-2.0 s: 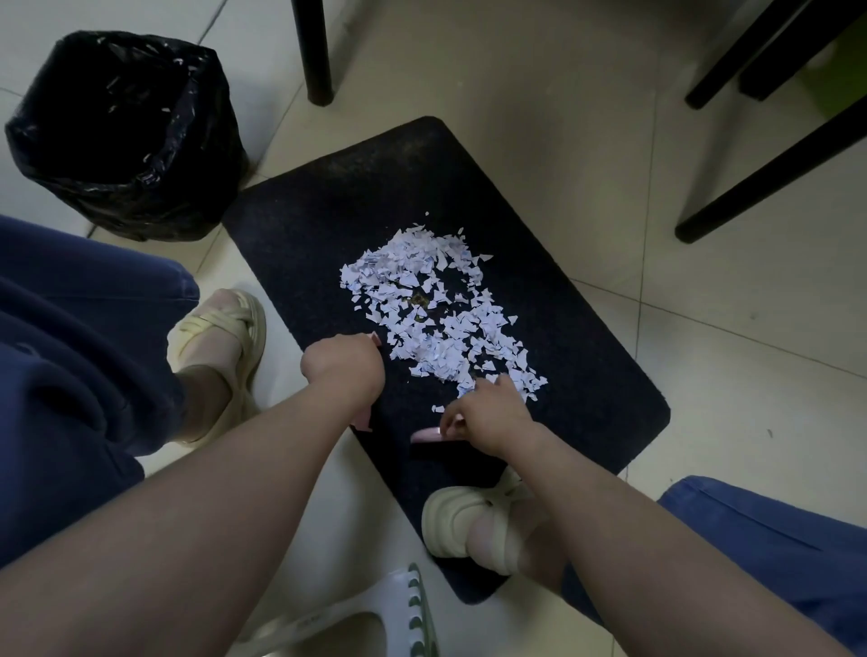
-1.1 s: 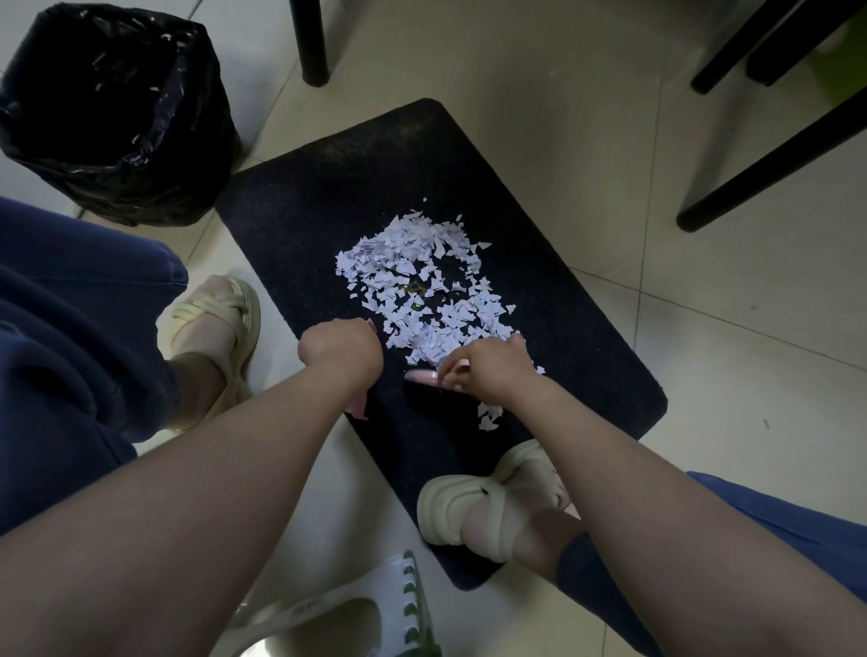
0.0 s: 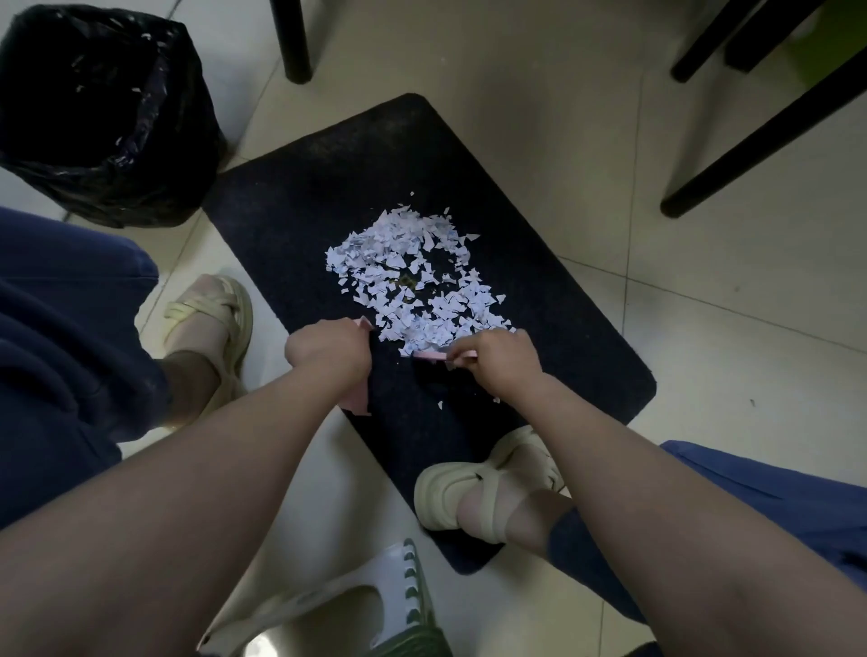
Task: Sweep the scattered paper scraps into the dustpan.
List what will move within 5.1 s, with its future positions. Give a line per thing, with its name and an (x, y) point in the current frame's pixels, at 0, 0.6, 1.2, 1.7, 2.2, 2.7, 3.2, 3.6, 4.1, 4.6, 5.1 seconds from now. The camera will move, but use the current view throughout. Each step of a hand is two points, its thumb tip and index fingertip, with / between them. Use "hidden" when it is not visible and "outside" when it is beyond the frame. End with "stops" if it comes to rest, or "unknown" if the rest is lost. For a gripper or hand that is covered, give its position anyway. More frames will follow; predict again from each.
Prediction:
small pink hand brush: (442, 356) (443, 370) (447, 333) (440, 317) (480, 379) (458, 355) (438, 364) (483, 405) (479, 400) (554, 362) (492, 346)
small pink dustpan: (356, 387) (359, 388) (361, 355) (354, 330) (366, 359) (365, 355) (356, 367) (360, 378) (362, 381) stops
pile of white paper scraps: (413, 283) (415, 285) (407, 269) (415, 266) (403, 283) stops
left hand: (337, 359)/(340, 337) (339, 351)/(344, 329) (352, 301)/(345, 315) (346, 286)/(330, 300) (355, 336)/(352, 308) (354, 332)/(353, 311) (337, 334)/(335, 324) (348, 335)/(352, 324) (348, 335)/(347, 326) (348, 333)/(352, 325) (355, 333)/(364, 331)
right hand: (461, 354)/(448, 357) (448, 361)/(449, 364) (455, 322)/(451, 327) (460, 288)/(451, 307) (523, 337)/(519, 350) (495, 329)/(478, 348) (454, 339)/(447, 350) (518, 361)/(515, 378) (510, 360)/(500, 380) (550, 356)/(549, 372) (522, 329)/(504, 357)

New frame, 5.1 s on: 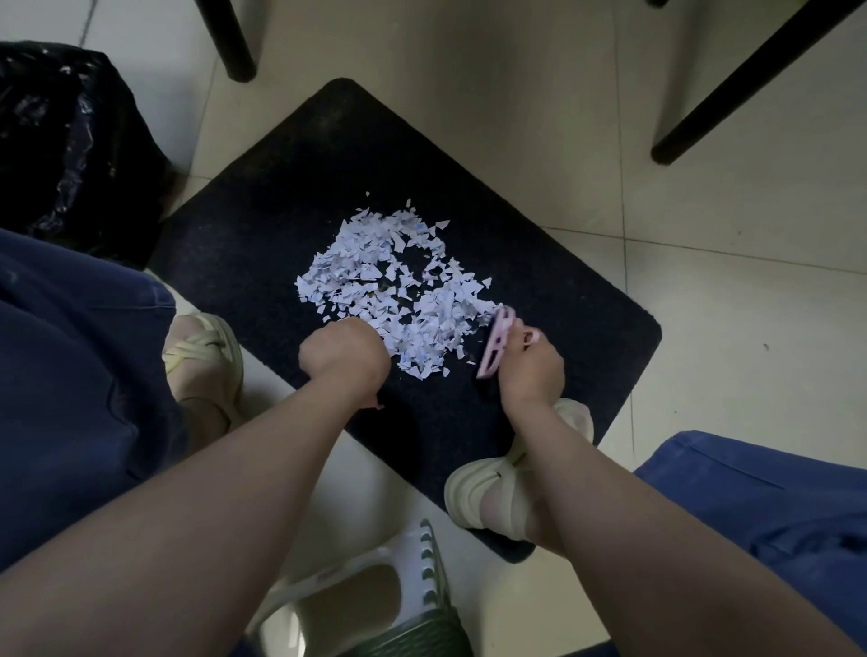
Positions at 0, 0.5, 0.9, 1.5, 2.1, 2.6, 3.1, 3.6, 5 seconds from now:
small pink hand brush: (497, 341) (473, 341) (579, 337) (575, 344) (597, 353) (602, 338) (500, 325) (510, 355) (585, 364)
small pink dustpan: (375, 402) (377, 402) (377, 401) (378, 401) (380, 401) (381, 401) (381, 401) (371, 392) (409, 409)
left hand: (354, 356)/(362, 351) (354, 356)/(365, 359) (355, 358)/(360, 350) (358, 357)/(368, 358) (362, 364)/(372, 361) (361, 357)/(372, 360) (367, 372)/(371, 365) (356, 366)/(342, 338) (407, 415)/(386, 373)
right hand: (525, 320)/(511, 350) (495, 323)/(480, 342) (572, 346)/(581, 349) (575, 348)/(575, 352) (590, 360)/(595, 354) (614, 341)/(605, 352) (533, 319)/(519, 320) (535, 333)/(523, 346) (625, 354)/(599, 366)

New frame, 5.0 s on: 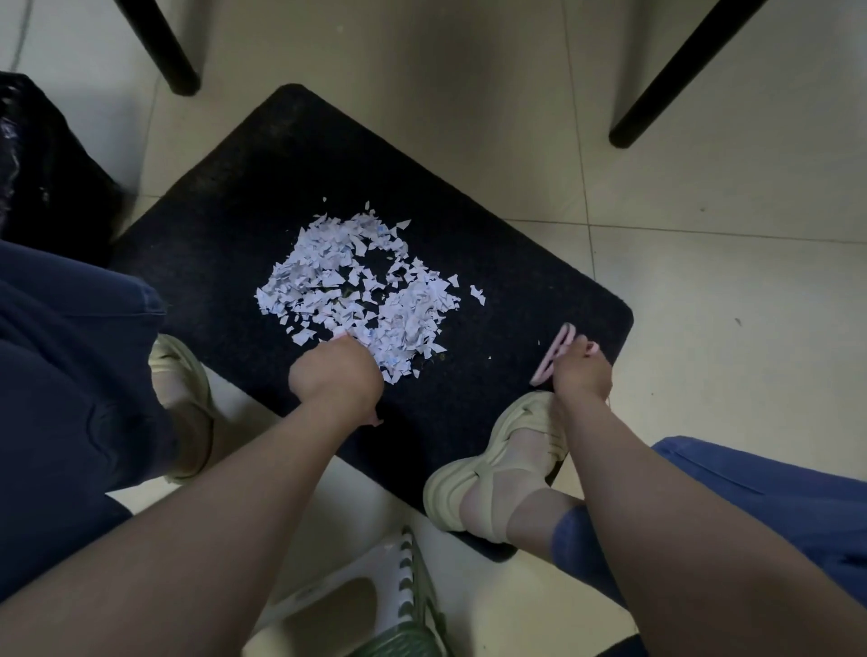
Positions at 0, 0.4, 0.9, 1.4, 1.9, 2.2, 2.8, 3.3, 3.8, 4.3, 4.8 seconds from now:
small pink hand brush: (554, 354) (537, 360) (502, 350) (458, 353) (436, 353) (442, 346) (473, 325) (445, 361) (406, 335) (369, 329) (390, 322)
small pink dustpan: (373, 416) (374, 417) (374, 418) (360, 404) (311, 390) (310, 395) (310, 388) (327, 392) (311, 387) (294, 384) (301, 384)
pile of white paper scraps: (358, 293) (358, 293) (358, 293) (358, 293) (349, 299) (338, 297) (341, 291) (339, 292) (339, 288) (333, 283) (331, 287)
left hand: (370, 422)/(348, 381) (354, 399)/(350, 375) (355, 397)/(347, 370) (339, 393)/(330, 365) (269, 369)/(267, 372) (281, 391)/(267, 365) (286, 379)/(269, 343) (306, 377)/(287, 345) (287, 385)/(272, 350) (258, 372)/(252, 362) (266, 383)/(261, 359)
right hand: (591, 340)/(568, 355) (577, 331)/(557, 348) (542, 327)/(525, 346) (491, 325)/(481, 343) (442, 323)/(435, 333) (459, 316)/(453, 331) (472, 324)/(485, 320) (477, 328)/(469, 341) (424, 314)/(415, 322) (378, 307)/(374, 314) (406, 304)/(403, 306)

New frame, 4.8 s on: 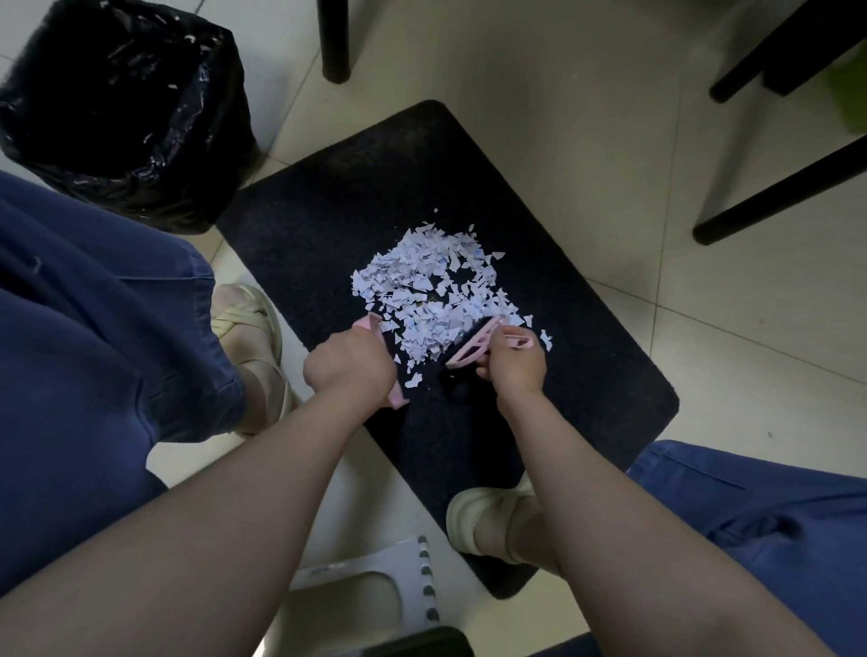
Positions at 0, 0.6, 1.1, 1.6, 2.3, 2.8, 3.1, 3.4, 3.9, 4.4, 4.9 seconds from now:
small pink hand brush: (477, 343) (423, 356) (434, 329) (432, 344) (442, 325) (392, 338) (405, 328) (407, 315) (426, 315) (370, 277) (410, 290)
small pink dustpan: (392, 375) (371, 371) (372, 368) (372, 356) (365, 357) (330, 307) (348, 331) (349, 329) (341, 318) (327, 303) (324, 286)
pile of white paper scraps: (436, 295) (433, 284) (428, 274) (438, 281) (428, 276) (428, 282) (434, 278) (432, 269) (429, 263) (445, 272) (451, 271)
left hand: (365, 366)/(360, 341) (339, 357)/(331, 347) (346, 352)/(333, 340) (349, 355)/(337, 335) (342, 356)/(328, 335) (330, 338)/(326, 326) (332, 331)/(317, 310) (324, 316)/(318, 312) (322, 324)/(310, 310) (306, 312)/(297, 302) (317, 316)/(307, 300)
right hand: (497, 331)/(494, 332) (428, 356)/(422, 351) (445, 316)/(438, 315) (439, 329)/(431, 327) (451, 312)/(444, 309) (395, 329)/(387, 327) (414, 311)/(406, 312) (427, 290)/(419, 300) (442, 288)/(438, 303) (386, 259)/(381, 264) (424, 269)/(415, 277)

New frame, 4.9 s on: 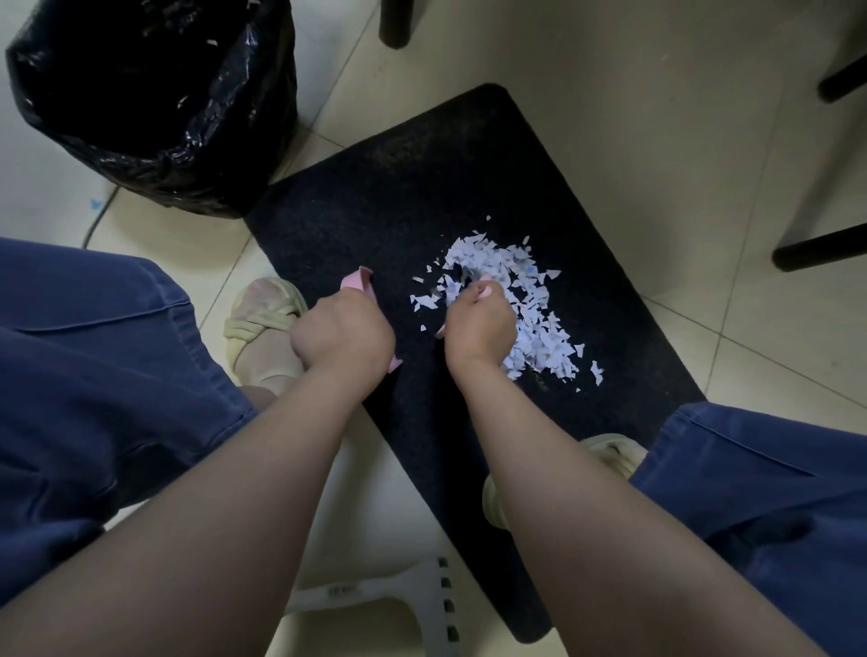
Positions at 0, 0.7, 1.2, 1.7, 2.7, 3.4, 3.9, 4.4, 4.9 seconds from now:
small pink hand brush: (461, 307) (454, 303) (441, 304) (435, 313) (458, 288) (462, 255) (463, 247) (488, 257) (475, 234)
small pink dustpan: (370, 301) (365, 282) (367, 278) (368, 279) (391, 231) (397, 222) (404, 212) (416, 197) (427, 205)
pile of white paper scraps: (513, 297) (515, 294) (513, 293) (512, 296) (529, 295) (530, 296) (535, 302) (541, 314) (532, 303)
left hand: (360, 335)/(349, 314) (357, 317)/(349, 308) (360, 312)/(349, 301) (359, 315)/(352, 305) (383, 284)/(369, 261) (377, 249)/(377, 248) (388, 232)/(383, 246) (393, 225)/(389, 221) (400, 222)/(396, 219)
right hand: (480, 286)/(467, 291) (491, 282)/(474, 293) (465, 289)/(454, 297) (457, 290)/(448, 303) (498, 265)/(482, 275) (489, 247)/(477, 252) (504, 225)/(491, 231) (525, 242)/(507, 250) (498, 215)/(491, 219)

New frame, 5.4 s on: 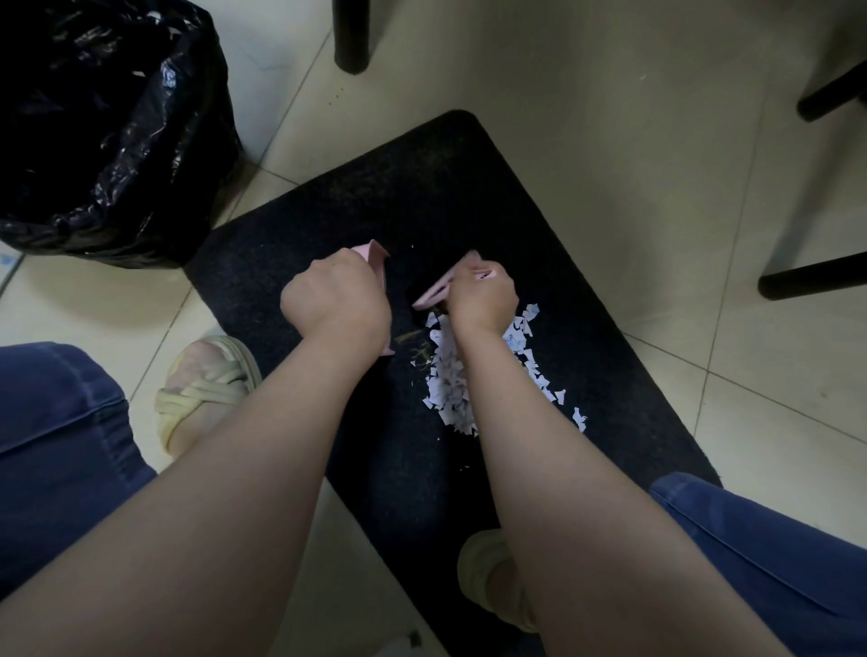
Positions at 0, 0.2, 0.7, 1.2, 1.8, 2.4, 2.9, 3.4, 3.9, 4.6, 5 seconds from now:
small pink hand brush: (446, 282) (452, 258) (454, 251) (419, 291) (458, 262) (537, 269) (520, 317) (502, 290) (573, 315) (502, 306) (521, 292)
small pink dustpan: (375, 264) (373, 260) (376, 255) (376, 264) (375, 258) (395, 260) (446, 269) (435, 263) stops
left hand: (339, 291)/(338, 285) (341, 287)/(340, 281) (348, 281)/(350, 279) (341, 288)/(337, 283) (347, 284)/(343, 280) (373, 281)/(367, 290) (421, 302)/(417, 292) (416, 286)/(408, 284) (415, 298)/(411, 290) (427, 279)/(411, 287) (423, 279)/(407, 288)
right hand: (470, 263)/(461, 266) (473, 251)/(469, 250) (472, 246)/(464, 244) (433, 251)/(428, 276) (478, 233)/(465, 248) (553, 253)/(539, 266) (548, 311)/(526, 330) (521, 278)/(509, 288) (592, 308)/(574, 315) (523, 287)/(509, 310) (537, 278)/(524, 291)

